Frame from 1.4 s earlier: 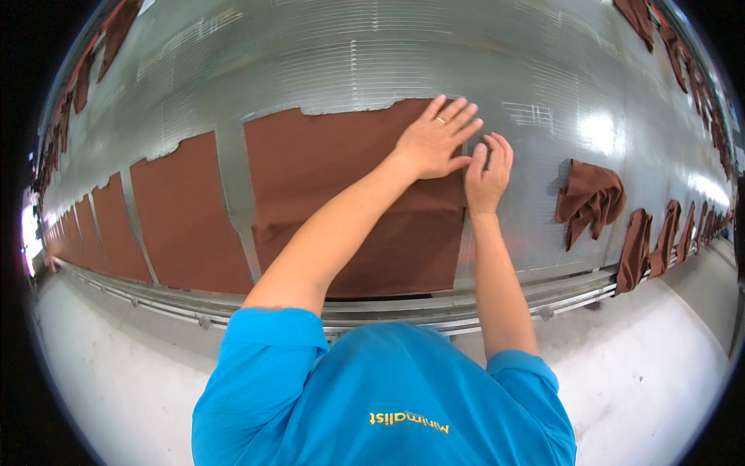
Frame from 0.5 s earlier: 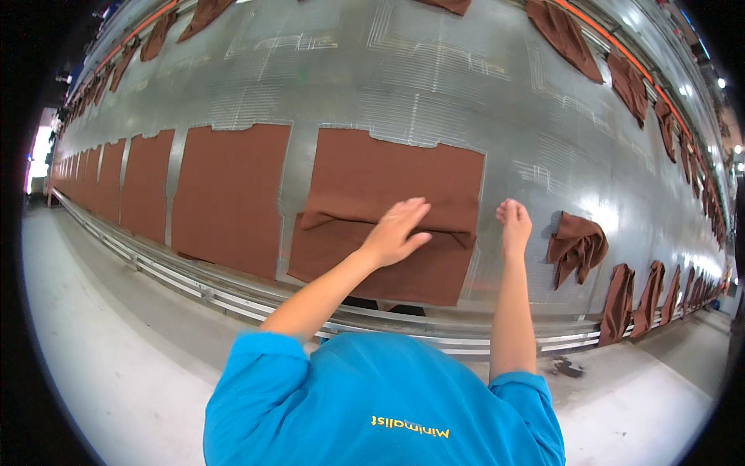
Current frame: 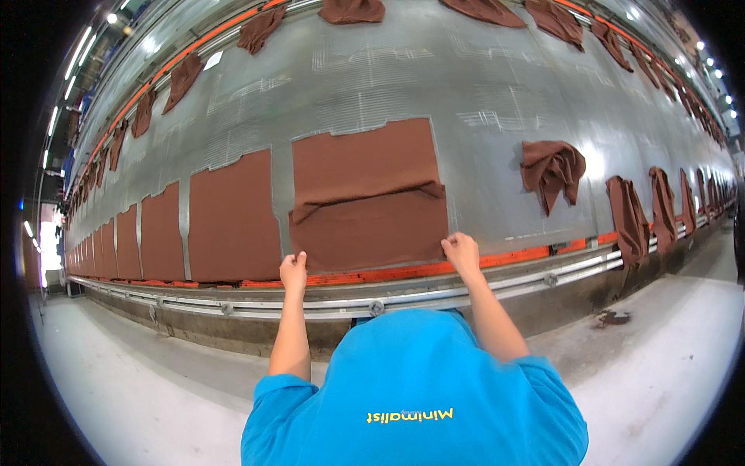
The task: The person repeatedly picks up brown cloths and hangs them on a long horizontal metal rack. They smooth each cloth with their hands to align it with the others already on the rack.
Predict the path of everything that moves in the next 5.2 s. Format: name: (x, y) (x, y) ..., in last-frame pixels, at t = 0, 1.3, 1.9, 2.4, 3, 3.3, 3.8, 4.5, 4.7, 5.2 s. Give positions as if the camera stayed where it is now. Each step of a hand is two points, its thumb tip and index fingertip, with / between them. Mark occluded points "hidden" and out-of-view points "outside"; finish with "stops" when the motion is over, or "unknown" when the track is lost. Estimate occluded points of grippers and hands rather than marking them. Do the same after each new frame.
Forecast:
brown cloth panel: (368, 198) (370, 211) (372, 201) (378, 199) (369, 201) (361, 203) (358, 198) (347, 195) (351, 197) (368, 205)
left hand: (302, 251)/(301, 258) (296, 269)/(290, 262) (423, 202)/(418, 170) (425, 228)/(426, 199) (357, 257)/(351, 249) (308, 288)/(304, 284) (304, 249)/(297, 253) (302, 253)/(298, 234) (301, 248)/(295, 233) (388, 261)/(367, 231)
right hand: (443, 240)/(451, 243) (450, 252)/(454, 245) (443, 238)/(452, 235) (447, 257)/(451, 255) (399, 245)/(402, 220) (359, 194)/(359, 167) (347, 205)/(335, 181) (320, 240)/(307, 214) (332, 305)/(316, 283) (436, 250)/(453, 230)

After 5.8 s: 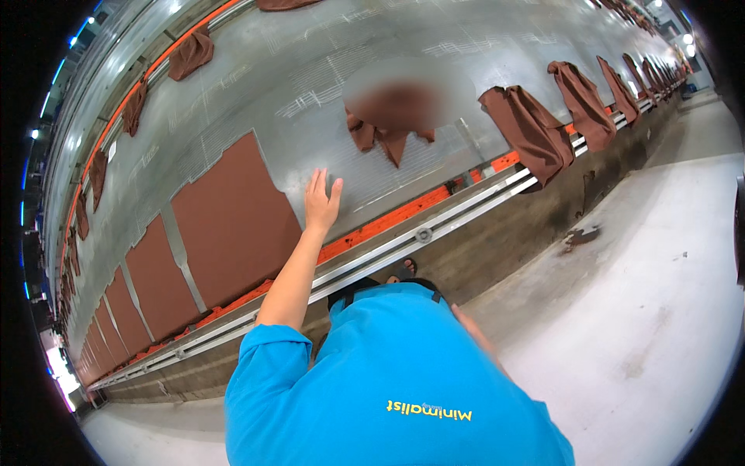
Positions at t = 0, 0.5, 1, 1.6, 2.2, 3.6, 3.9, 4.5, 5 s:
brown cloth panel: (391, 120) (394, 122) (431, 118) (563, 227) (511, 270) (426, 202) (373, 116) (364, 125) (367, 137)
left hand: (339, 182)/(321, 169) (362, 121)/(354, 126) (460, 160)/(453, 161) (569, 179)/(569, 180) (486, 243)/(480, 246) (289, 233)/(307, 213) (242, 168)/(250, 160) (304, 208)/(308, 205) (309, 230)/(313, 227)
right hand: (453, 302)/(444, 314) (482, 306)/(467, 315) (489, 279)/(486, 285) (586, 259)/(573, 253) (512, 315)/(503, 313) (545, 154)/(522, 146) (489, 64)/(478, 65) (446, 106)/(440, 111) (450, 122)/(445, 128)

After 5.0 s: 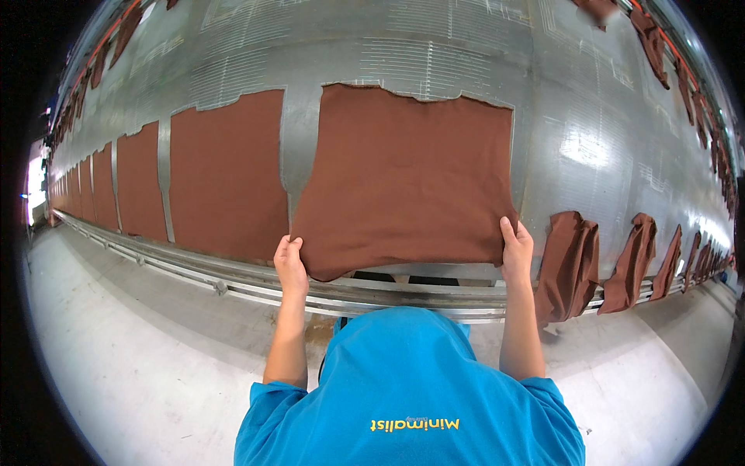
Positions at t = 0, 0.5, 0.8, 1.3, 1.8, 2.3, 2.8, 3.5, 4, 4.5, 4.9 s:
brown cloth panel: (410, 181) (410, 185) (410, 184) (410, 182) (411, 190) (408, 198) (406, 190) (416, 192) (422, 194) (417, 189) (415, 186)
left hand: (296, 238)/(302, 236) (302, 241)/(309, 240) (305, 241)/(310, 240) (309, 241)/(314, 242) (303, 243)/(309, 248) (302, 244)/(304, 250) (301, 246)/(299, 253) (449, 169)/(458, 129) (515, 149)/(514, 110) (433, 161)/(436, 120) (428, 154)/(423, 111)
right hand: (505, 217)/(497, 213) (503, 222)/(496, 216) (507, 222)/(498, 220) (503, 224)/(495, 228) (504, 250)/(500, 250) (484, 261)/(484, 262) (487, 261)/(485, 268) (500, 257)/(488, 280) (500, 260)/(486, 283) (507, 256)/(496, 280) (509, 258)/(498, 281)

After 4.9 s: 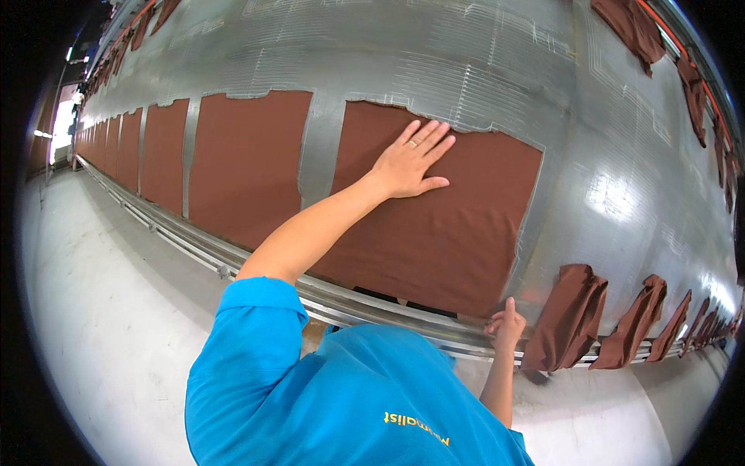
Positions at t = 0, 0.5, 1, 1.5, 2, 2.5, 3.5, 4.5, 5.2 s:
brown cloth panel: (431, 212) (427, 211) (418, 208) (419, 207) (435, 223) (457, 242) (463, 245) (408, 233) (405, 221)
left hand: (449, 181)/(452, 136) (477, 186)/(484, 141) (413, 142)/(394, 101) (390, 131)/(370, 93) (355, 204)/(340, 169) (437, 207)/(437, 166) (484, 283)/(507, 256) (318, 217)/(303, 205) (319, 220)/(313, 220)
right hand: (512, 298)/(496, 319) (514, 300)/(498, 320) (515, 299)/(500, 320) (513, 299)/(498, 320) (509, 295)/(498, 303) (498, 266)/(502, 271) (481, 302)/(485, 301) (416, 228)/(431, 197) (383, 222)/(399, 182)

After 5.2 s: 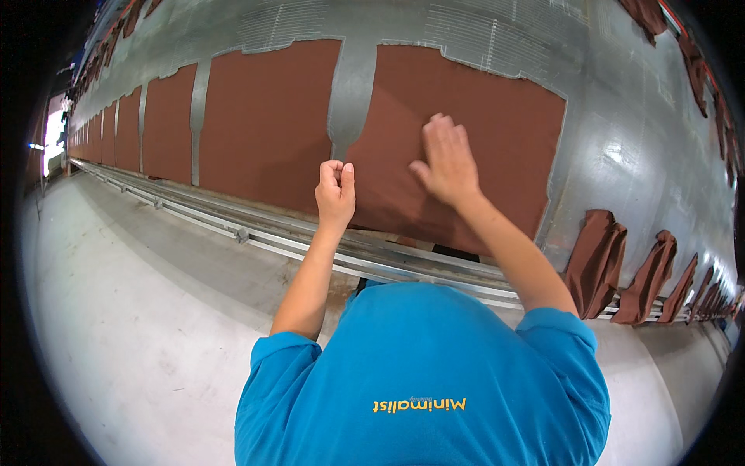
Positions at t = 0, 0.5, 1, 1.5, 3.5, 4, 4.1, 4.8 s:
brown cloth panel: (456, 149) (450, 151) (451, 142) (454, 148) (476, 165) stops
brown cloth panel: (595, 263) (595, 263) (595, 263) (595, 263) (534, 340) (540, 334) (542, 332) (565, 309)
left hand: (350, 166)/(342, 168) (360, 190)/(357, 175) (356, 193)/(352, 172) (354, 209)/(347, 189) (591, 256)/(591, 246) (607, 231)/(606, 227) (605, 229)/(604, 225) (573, 270)/(567, 265)
right hand: (414, 168)/(430, 127) (443, 89)/(456, 55) (361, 174)/(368, 134) (519, 156)/(551, 148) (526, 346)/(522, 343) (519, 348)/(516, 346) (516, 343)/(513, 341) (561, 317)/(559, 318)

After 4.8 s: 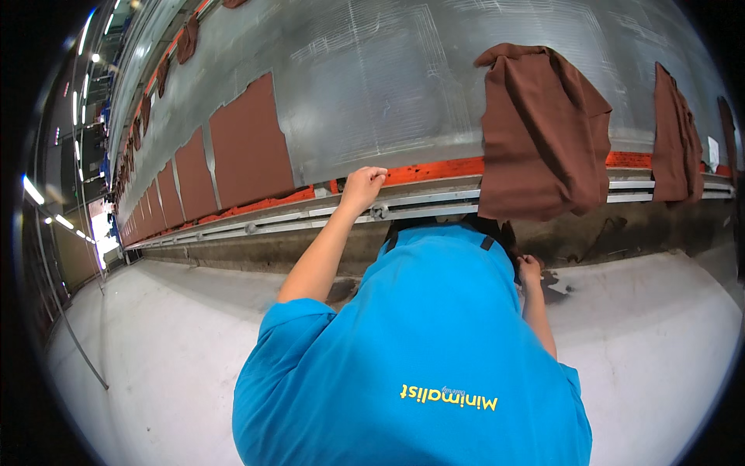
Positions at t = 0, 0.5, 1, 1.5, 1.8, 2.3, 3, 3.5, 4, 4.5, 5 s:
brown cloth panel: (509, 242) (524, 241) (514, 246) (517, 252) (516, 247) (518, 246) (514, 246) (517, 253) (531, 252) (675, 273) (567, 84)
left hand: (384, 173)/(382, 173) (383, 129)/(382, 128) (389, 106)/(386, 105) (384, 110)/(376, 109) (370, 127)/(365, 129) (382, 179)/(381, 177) (373, 92)/(371, 92) (378, 65)/(373, 67) (394, 126)/(382, 136) (344, 242)/(338, 251) (353, 112)/(385, 114)
right hand: (518, 257)/(518, 259) (529, 250)/(528, 251) (518, 269)/(521, 266) (521, 264)/(519, 265) (521, 263)/(519, 264) (523, 257)/(523, 258) (522, 255)/(521, 256) (513, 260)/(514, 262) (532, 263)/(534, 262) (704, 276)/(697, 260) unknown

